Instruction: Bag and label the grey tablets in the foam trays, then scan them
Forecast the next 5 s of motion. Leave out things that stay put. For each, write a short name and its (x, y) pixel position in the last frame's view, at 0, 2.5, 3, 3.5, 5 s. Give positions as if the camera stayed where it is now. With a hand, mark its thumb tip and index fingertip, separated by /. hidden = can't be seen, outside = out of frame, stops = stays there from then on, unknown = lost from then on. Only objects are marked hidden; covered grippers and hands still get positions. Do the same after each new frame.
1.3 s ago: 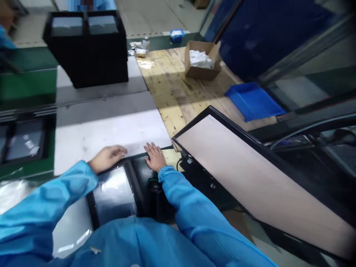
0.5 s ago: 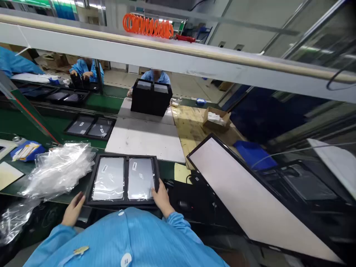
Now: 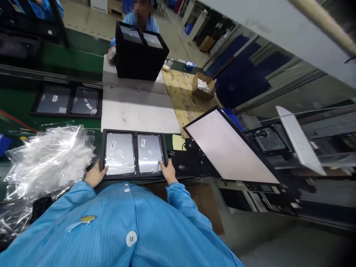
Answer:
grey tablet: (120, 154) (119, 151) (119, 151) (119, 151) (123, 145)
clear plastic bag: (120, 154) (103, 156) (92, 153) (81, 149) hidden
small white barcode label: (113, 145) (115, 145) (114, 145) (126, 150) (132, 151)
left hand: (107, 167)/(101, 158) (99, 166)/(96, 169) unknown
right hand: (161, 162)/(165, 159) (115, 145)/(117, 147) (117, 147)/(118, 147) (123, 150)/(125, 152) (139, 149)/(140, 152)

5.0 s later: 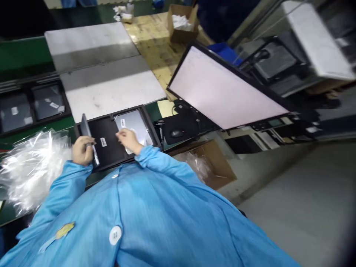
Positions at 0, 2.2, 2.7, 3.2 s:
grey tablet: (90, 139) (91, 96) stops
clear plastic bag: (135, 131) (46, 162) (45, 150) hidden
small white barcode label: (123, 123) (123, 125) (126, 125) (157, 130)
left hand: (94, 147)/(96, 144) (79, 176)/(71, 169) (75, 150)/(73, 153) (150, 141)/(150, 139)
right hand: (114, 136)/(117, 138) (122, 128)/(125, 126) (124, 127)/(129, 127) (156, 133)/(158, 134)

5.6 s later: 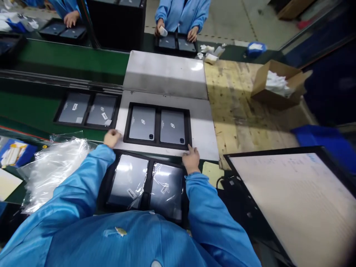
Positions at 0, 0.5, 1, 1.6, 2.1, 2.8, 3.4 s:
black foam tray: (88, 110) hidden hidden (152, 193) (151, 188) (148, 187) (144, 190)
grey tablet: (74, 108) hidden hidden (130, 177) (128, 175) (130, 175) (131, 179)
grey tablet: (102, 111) hidden hidden (170, 188) (167, 186) (169, 188) (166, 186)
clear plastic bag: (74, 108) hidden hidden (130, 177) (128, 175) (130, 175) (129, 178)
clear plastic bag: (102, 111) hidden hidden (170, 188) (167, 186) (169, 188) (166, 186)
small white barcode label: (75, 107) hidden hidden (132, 176) (130, 174) (130, 174) hidden
small white barcode label: (105, 116) hidden hidden (174, 200) (170, 198) (171, 200) hidden
black handheld barcode scanner: (207, 185) (207, 185) (207, 185) (207, 185) (207, 185) (170, 183) (138, 182)
right hand: (184, 152)/(185, 144) (159, 200)/(154, 199) (167, 199)/(164, 193) (181, 206)/(184, 193) (181, 207)/(184, 192) unknown

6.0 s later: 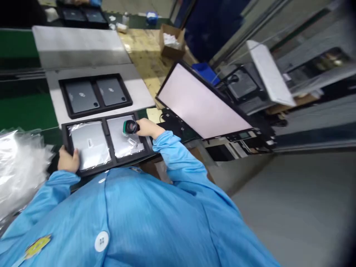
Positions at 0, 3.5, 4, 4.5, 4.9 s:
clear plastic bag: (90, 145) (86, 149) (51, 155) (7, 164) (10, 169)
black handheld barcode scanner: (131, 128) (149, 135) stops
left hand: (75, 151)/(62, 147) (89, 149)/(85, 147) unknown
right hand: (134, 132)/(133, 128) (104, 152)/(103, 151) (92, 147)/(93, 148) stops

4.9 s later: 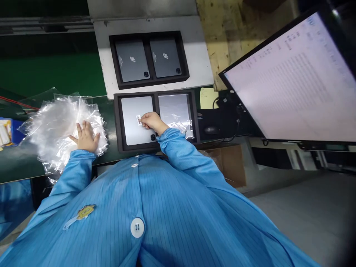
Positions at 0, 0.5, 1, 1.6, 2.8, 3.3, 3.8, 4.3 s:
grey tablet: (138, 120) (138, 120) (138, 120) (138, 113) (122, 115) (136, 114) stops
small white barcode label: (139, 120) (139, 119) (138, 119) (154, 109) (143, 117) hidden hidden hidden
small white barcode label: (182, 126) (182, 126) (182, 126) (182, 126) (182, 126) (186, 129) (193, 123) (178, 125)
left hand: (98, 133)/(88, 122) (127, 146)/(129, 144) (131, 148)/(133, 141) (151, 135)/(155, 129) (128, 133)/(126, 130) (150, 131)/(156, 125) (190, 138)/(188, 130) (173, 124)/(166, 126)
right hand: (137, 121)/(141, 122) (136, 121)/(140, 121) (135, 120)/(138, 121) (152, 109)/(154, 114) (154, 119)/(157, 126) (186, 130)/(187, 138) (220, 128)/(216, 135) (179, 127)/(182, 124)

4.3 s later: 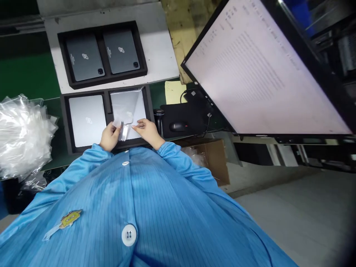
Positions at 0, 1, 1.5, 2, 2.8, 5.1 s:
black foam tray: (108, 118) (108, 118) (108, 118) (108, 118) (108, 118) (108, 63)
grey tablet: (88, 120) (88, 120) (88, 120) (88, 120) (88, 120) (90, 68)
grey tablet: (129, 113) (129, 113) (129, 113) (129, 113) (128, 111) (122, 58)
clear plastic bag: (127, 115) (123, 116) (77, 122) (25, 129) hidden hidden
small white barcode label: (135, 125) (135, 119) (134, 118) (132, 117) (160, 113) hidden
left hand: (121, 125)/(120, 127) (115, 120)/(119, 119) unknown
right hand: (131, 127)/(135, 124) (136, 120)/(134, 121) (133, 119)/(134, 117) (130, 118)/(133, 118) (162, 114)/(162, 115) unknown

